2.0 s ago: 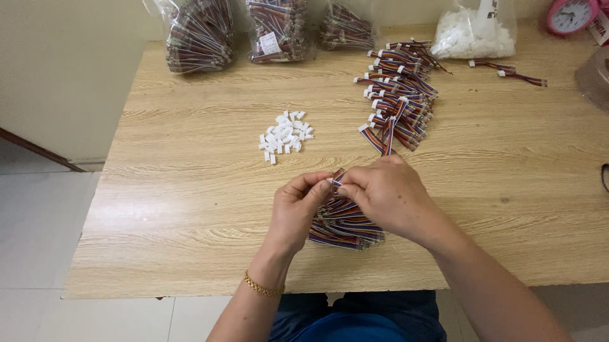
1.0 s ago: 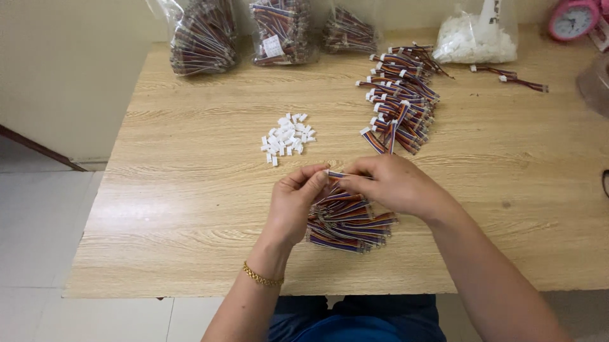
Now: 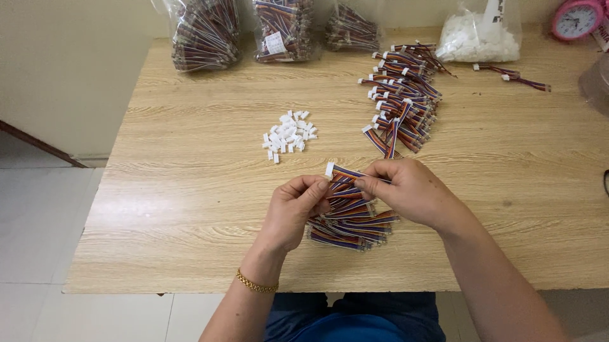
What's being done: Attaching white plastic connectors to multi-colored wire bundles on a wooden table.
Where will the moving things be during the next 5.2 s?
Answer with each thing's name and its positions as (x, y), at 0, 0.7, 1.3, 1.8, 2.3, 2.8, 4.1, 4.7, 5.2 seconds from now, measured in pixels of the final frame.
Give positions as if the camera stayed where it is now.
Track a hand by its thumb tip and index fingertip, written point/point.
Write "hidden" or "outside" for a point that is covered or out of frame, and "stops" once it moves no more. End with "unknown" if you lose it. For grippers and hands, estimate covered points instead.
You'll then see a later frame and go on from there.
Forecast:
multi-colored ribbon wire with white connector: (352, 175) (343, 174) (334, 177) (337, 181) stops
left hand: (326, 182)/(328, 187) (332, 186)/(332, 182) (322, 174)/(330, 168) (319, 180)/(327, 172) (319, 181)/(328, 173) stops
right hand: (360, 180)/(362, 192) (347, 180)/(346, 188) (337, 205)/(341, 206) (343, 189)/(350, 194) (343, 189)/(348, 193) (344, 191)/(352, 193) stops

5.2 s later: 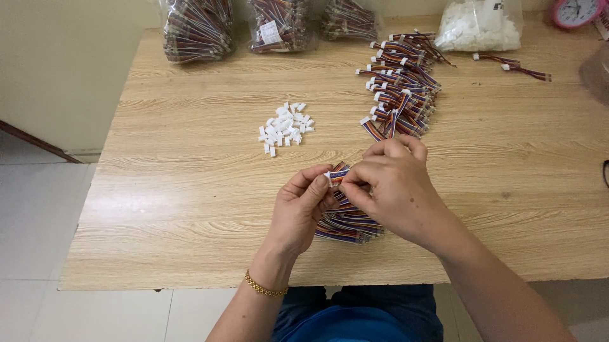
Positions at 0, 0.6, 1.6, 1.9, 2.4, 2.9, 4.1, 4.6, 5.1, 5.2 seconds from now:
multi-colored ribbon wire with white connector: (337, 177) (337, 174) (338, 170) (337, 171) (334, 172) (335, 173) (390, 135) stops
multi-colored ribbon wire: hidden hidden hidden hidden hidden hidden (337, 178) (335, 178) (329, 169) (332, 163)
left hand: (325, 178)/(329, 169) (327, 177)/(329, 166) (331, 172)/(333, 162) (330, 174)/(332, 165) (323, 174)/(327, 166) (326, 176)/(330, 168) (327, 196)/(324, 188) (326, 191)/(326, 185) (331, 183)/(321, 165) (328, 175)/(322, 157)
right hand: (344, 184)/(352, 188) (343, 183)/(348, 185) (344, 173)/(349, 177) (340, 177)/(345, 180) (341, 176)/(344, 178) (340, 178)/(343, 179) (359, 183)/(354, 170) (349, 178)/(338, 171) (344, 158)/(344, 158) (351, 149)/(348, 150)

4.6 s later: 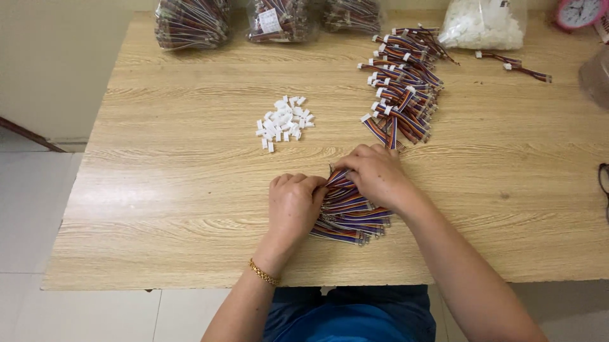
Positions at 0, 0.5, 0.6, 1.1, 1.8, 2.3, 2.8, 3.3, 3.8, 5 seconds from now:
multi-colored ribbon wire: (335, 177) (330, 168) (334, 162) (361, 162) (365, 165) (346, 178) (353, 188) (351, 176) (350, 175) (329, 174)
left hand: (325, 190)/(325, 184) (332, 182)/(321, 163) (330, 174)/(324, 156) (356, 179)/(360, 177) (344, 179)/(350, 183) (348, 182)/(351, 184) (346, 190)/(347, 195) (351, 182)/(352, 177) (351, 176)/(351, 178) (321, 174)/(325, 175)
right hand: (349, 177)/(338, 169) (346, 157)/(345, 156) (354, 148)/(350, 148) (376, 156)/(364, 140) (388, 155)/(380, 130) (362, 170)/(360, 164) (354, 187)/(361, 193) (357, 176)/(354, 185) (355, 180)/(352, 182) (335, 180)/(333, 183)

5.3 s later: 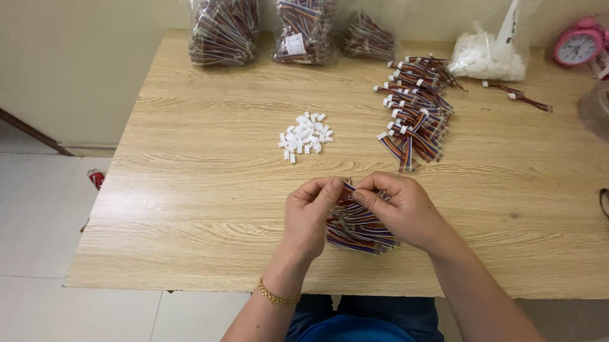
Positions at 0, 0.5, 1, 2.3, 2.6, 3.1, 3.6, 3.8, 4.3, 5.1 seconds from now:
small white plastic connector: (292, 158) (292, 158) hidden hidden (341, 188) (339, 184) (345, 187) stops
left hand: (342, 180)/(346, 181) (345, 184)/(346, 184) (304, 163)/(300, 161) (336, 186)/(342, 186) (335, 191)/(341, 183) (331, 181)/(339, 176) (338, 183)/(347, 173) stops
right hand: (356, 194)/(353, 196) (359, 188)/(361, 198) (353, 184)/(351, 189) (351, 189)/(347, 194) (353, 189)/(349, 190) (360, 194)/(359, 200) (363, 197)/(363, 205) stops

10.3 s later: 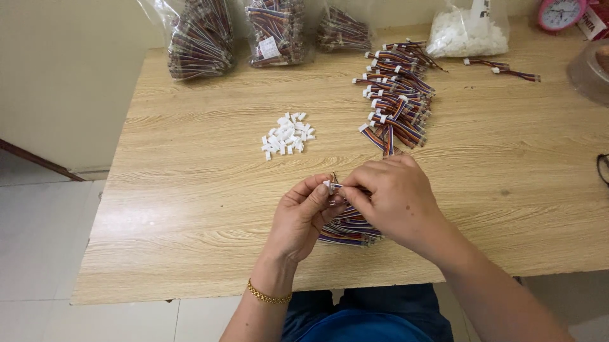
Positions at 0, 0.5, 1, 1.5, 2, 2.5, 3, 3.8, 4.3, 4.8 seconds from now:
left hand: (323, 186)/(330, 179) (327, 187)/(332, 180) (333, 190)/(336, 180) (336, 193)/(337, 180) (333, 191)/(334, 181) (337, 193)/(339, 185) (335, 191)/(336, 183) (331, 192)/(333, 186) stops

